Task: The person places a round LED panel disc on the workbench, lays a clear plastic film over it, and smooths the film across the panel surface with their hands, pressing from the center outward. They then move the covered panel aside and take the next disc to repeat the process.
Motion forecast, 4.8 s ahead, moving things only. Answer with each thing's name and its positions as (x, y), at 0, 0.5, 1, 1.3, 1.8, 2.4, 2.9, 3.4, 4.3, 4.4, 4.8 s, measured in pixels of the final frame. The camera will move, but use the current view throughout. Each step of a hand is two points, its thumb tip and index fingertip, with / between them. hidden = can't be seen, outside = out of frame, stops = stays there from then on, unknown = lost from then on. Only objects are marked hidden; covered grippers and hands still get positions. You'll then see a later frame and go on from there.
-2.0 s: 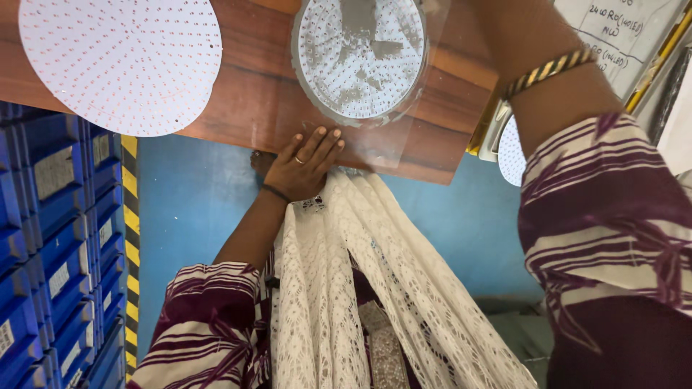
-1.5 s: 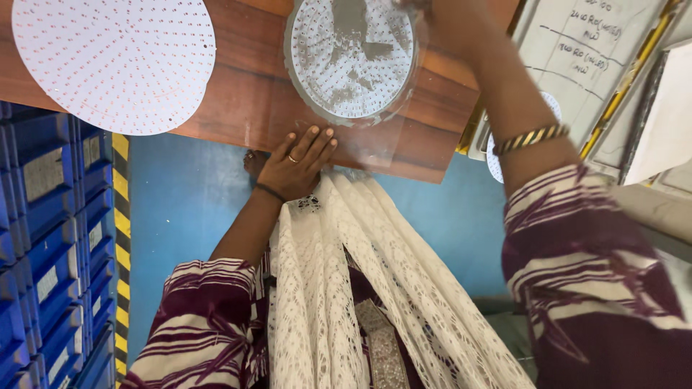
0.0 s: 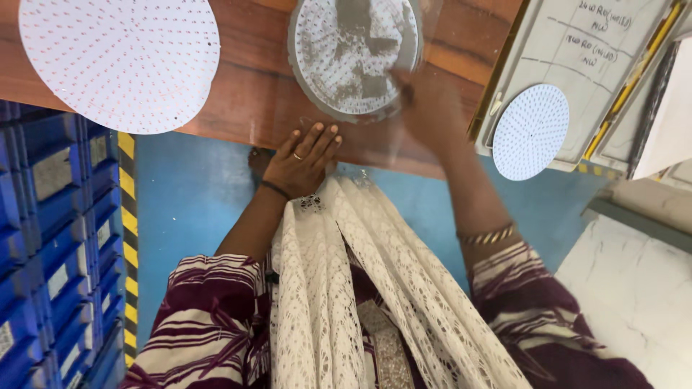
small dark scraper: (403, 91) (385, 63) (366, 34) (354, 16) (395, 92) outside (413, 87) hidden hidden hidden hidden
left hand: (323, 162)/(336, 136) (326, 163)/(338, 137) (325, 159)/(339, 134) (327, 162)/(341, 133) (327, 155)/(344, 128) (331, 155)/(346, 125) (330, 151)/(347, 122) (335, 154)/(349, 124) stops

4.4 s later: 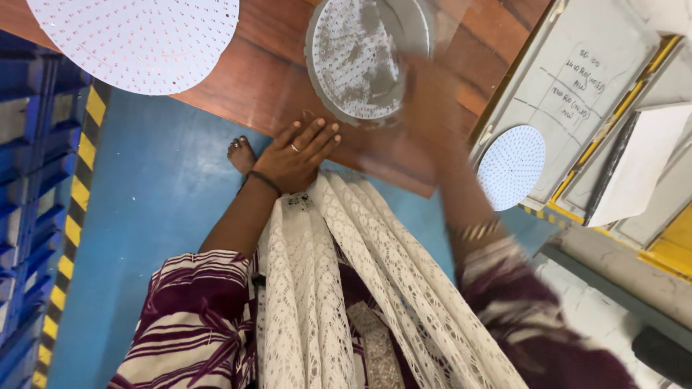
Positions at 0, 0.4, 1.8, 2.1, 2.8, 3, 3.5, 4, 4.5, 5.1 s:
small dark scraper: hidden hidden (411, 18) (401, 112) hidden hidden hidden hidden hidden hidden
left hand: (316, 160)/(336, 136) (318, 163)/(337, 137) (327, 164)/(351, 137) (321, 166)/(347, 138) (322, 162)/(346, 134) (320, 164)/(345, 135) (320, 163)/(345, 135) (318, 160)/(343, 133) (321, 162)/(345, 134) (331, 159)/(354, 132)
right hand: (403, 89)/(399, 61) (431, 21)/(416, 11) (435, 46)/(414, 32) (415, 122)/(397, 104) unknown

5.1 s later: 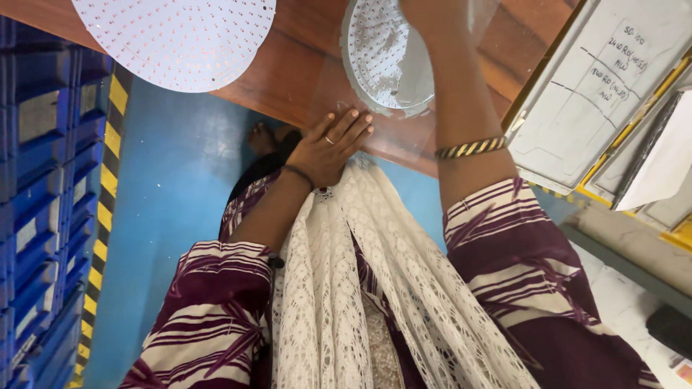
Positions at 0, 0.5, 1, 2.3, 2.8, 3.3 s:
small dark scraper: hidden hidden (368, 94) (378, 68) (391, 101) hidden

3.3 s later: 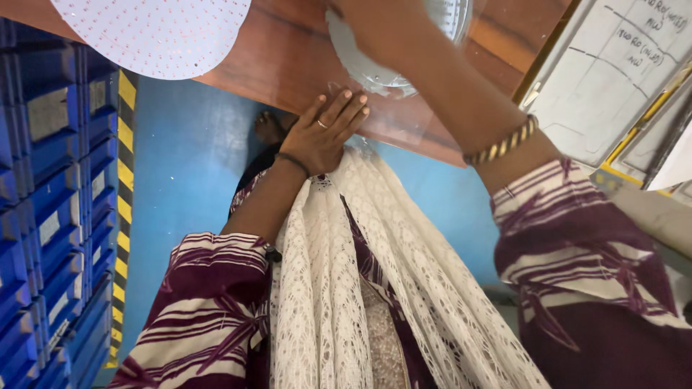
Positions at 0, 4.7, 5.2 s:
small dark scraper: hidden outside (463, 37)

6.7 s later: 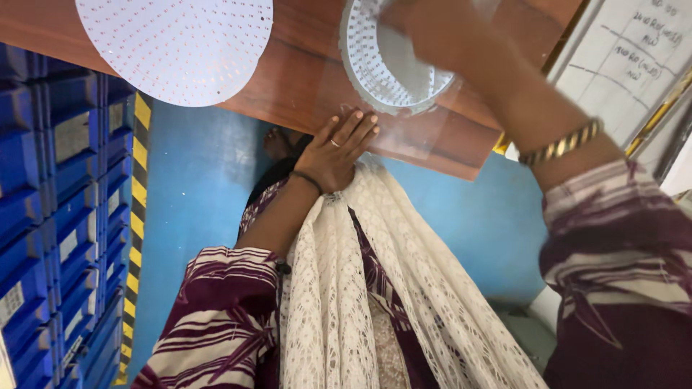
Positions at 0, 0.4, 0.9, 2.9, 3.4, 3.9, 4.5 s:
small dark scraper: hidden (411, 113) hidden hidden hidden hidden (471, 110)
left hand: (352, 158)/(373, 126) (351, 159)/(372, 129) (350, 160)/(371, 129) (350, 161)/(371, 130) (346, 160)/(370, 128) (343, 162)/(365, 129) (339, 152)/(361, 121)
right hand: (415, 45)/(386, 28) (432, 127)/(409, 112) (450, 35)/(417, 24) (430, 97)/(412, 84) (434, 94)/(410, 83) (467, 54)/(438, 42) (475, 115)/(463, 92)

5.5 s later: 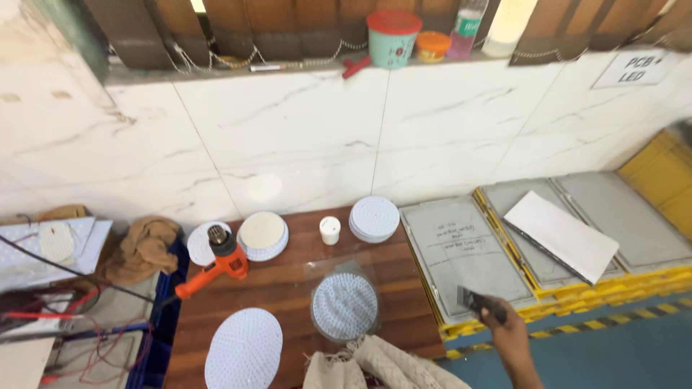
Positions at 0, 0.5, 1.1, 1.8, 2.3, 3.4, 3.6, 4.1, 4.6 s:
round white LED panel disc: (345, 306) (345, 306) (345, 306) (345, 306) (345, 306) (359, 319) (364, 328) (425, 386) (418, 377)
clear plastic stencil film: (344, 303) (344, 303) (344, 303) (344, 303) (351, 314) hidden hidden (339, 266) (361, 277)
small dark scraper: (479, 303) (447, 301) (372, 264) hidden hidden hidden hidden hidden hidden
right hand: (483, 311)/(482, 299) (452, 311)/(450, 295) (375, 265)/(381, 231) (430, 312)/(435, 305) (416, 366)/(421, 366) (302, 309)/(310, 297) (313, 322)/(315, 306) outside outside

